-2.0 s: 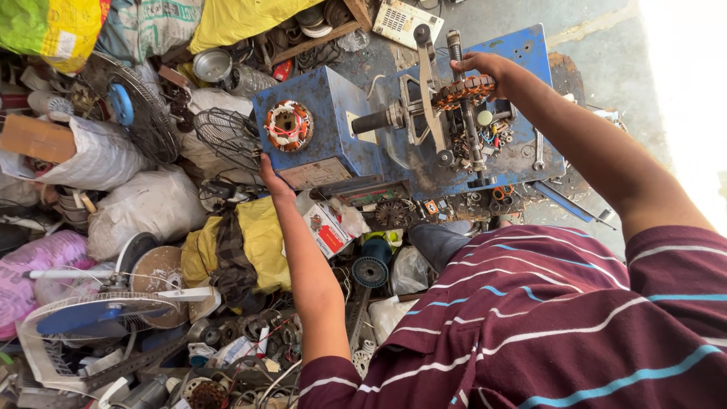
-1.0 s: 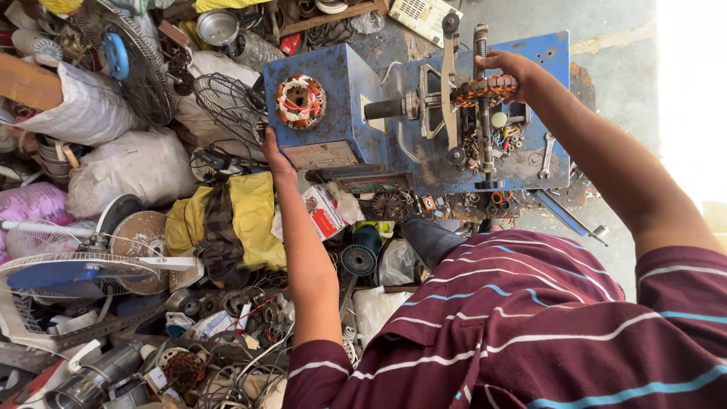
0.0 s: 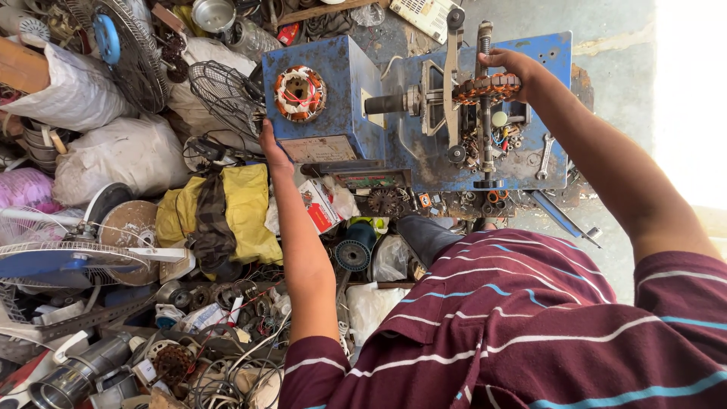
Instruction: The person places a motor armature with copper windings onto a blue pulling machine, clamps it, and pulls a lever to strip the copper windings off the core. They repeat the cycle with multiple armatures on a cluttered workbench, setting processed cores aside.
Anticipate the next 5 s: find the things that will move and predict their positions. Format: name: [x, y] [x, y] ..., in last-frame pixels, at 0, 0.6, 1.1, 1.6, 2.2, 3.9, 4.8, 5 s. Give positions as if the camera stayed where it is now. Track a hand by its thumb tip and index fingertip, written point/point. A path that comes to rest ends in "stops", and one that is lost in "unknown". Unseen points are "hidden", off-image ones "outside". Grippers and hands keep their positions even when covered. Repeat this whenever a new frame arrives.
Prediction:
copper-wound slotted armature core: [488, 87] [488, 88] [489, 88] [489, 87] [491, 89] [495, 92] [498, 102] [501, 107]
left hand: [264, 120]/[276, 116] [265, 121]/[277, 116] [265, 121]/[277, 116] [266, 122]/[278, 117] [267, 123]/[279, 119] [259, 129]/[265, 123] [267, 135]/[273, 131] [270, 136]/[276, 132]
right hand: [479, 55]/[485, 53] [480, 56]/[488, 53] [480, 56]/[484, 55] [480, 57]/[486, 53] [484, 58]/[489, 51] [489, 58]/[484, 56] [492, 66]/[498, 63] [496, 73]/[502, 66]

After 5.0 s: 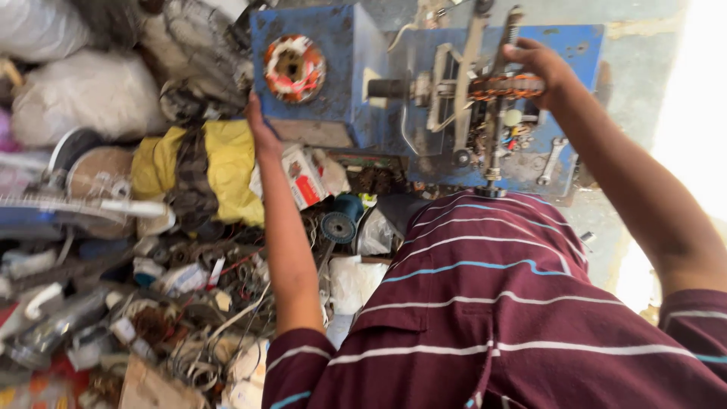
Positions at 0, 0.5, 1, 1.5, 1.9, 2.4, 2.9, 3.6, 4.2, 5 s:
copper-wound slotted armature core: [507, 86] [500, 86] [497, 86] [501, 87] [500, 89] [500, 85] [500, 85] [498, 87] [499, 83] [518, 74]
left hand: [250, 96]/[257, 91] [244, 104]/[251, 98] [243, 102]/[256, 101] [246, 102]/[254, 97] [245, 102]/[258, 99] [247, 106]/[251, 99] [246, 104]/[253, 97] [241, 102]/[257, 104] [243, 102]/[247, 96] [309, 144]/[314, 144]
right hand: [508, 48]/[514, 39] [500, 46]/[499, 41] [499, 47]/[496, 41] [500, 47]/[497, 43] [499, 48]/[498, 44] [500, 46]/[497, 40] [500, 46]/[493, 43] [497, 47]/[496, 42] [498, 45]/[500, 40] [528, 93]/[562, 60]

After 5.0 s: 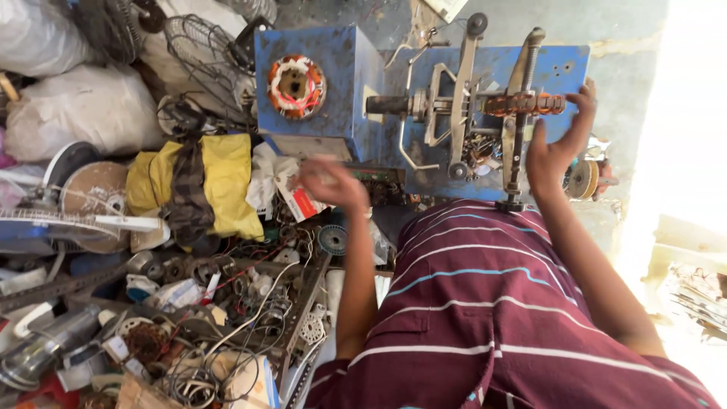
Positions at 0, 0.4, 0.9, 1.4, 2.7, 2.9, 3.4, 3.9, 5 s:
copper-wound slotted armature core: [525, 105] [528, 110] [523, 107] [517, 109] [528, 109] [528, 109] [521, 115] [500, 117] [522, 113]
left hand: [322, 159]/[327, 159] [504, 145]/[501, 132] [521, 138]/[516, 137] [509, 133]/[507, 142] [510, 57]/[501, 49] [504, 33]/[501, 39] [490, 40]/[487, 57] [502, 44]/[497, 47] [244, 127]/[254, 107]
right hand: [533, 123]/[566, 95] [562, 112]/[561, 99] [547, 111]/[553, 93] [547, 94]/[536, 92] [443, 162]/[446, 150] [592, 92]/[605, 76] [534, 127]/[539, 119] [545, 92]/[532, 104] [541, 71]/[532, 81]

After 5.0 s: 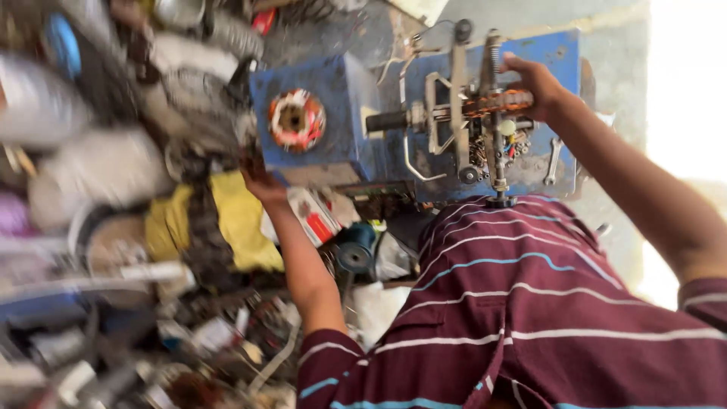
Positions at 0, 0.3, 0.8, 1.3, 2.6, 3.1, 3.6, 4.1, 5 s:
copper-wound slotted armature core: [499, 102] [489, 102] [483, 98] [481, 95] [475, 100] [475, 99] [474, 101] [473, 103] [475, 108]
left hand: [235, 163]/[242, 142] [245, 164]/[255, 155] [277, 194]/[275, 196] [377, 189]/[382, 190] [242, 151]/[249, 141] [245, 144]/[251, 134] [247, 143]/[251, 134] [245, 147]/[247, 139] [245, 149]/[249, 142]
right hand: [507, 58]/[502, 70] [489, 64]/[493, 63] [482, 63]/[486, 63] [473, 68]/[478, 68] [468, 73]/[478, 73] [469, 72]/[473, 75] [469, 72]/[473, 76] [467, 74]/[471, 76] [471, 76]/[476, 58]

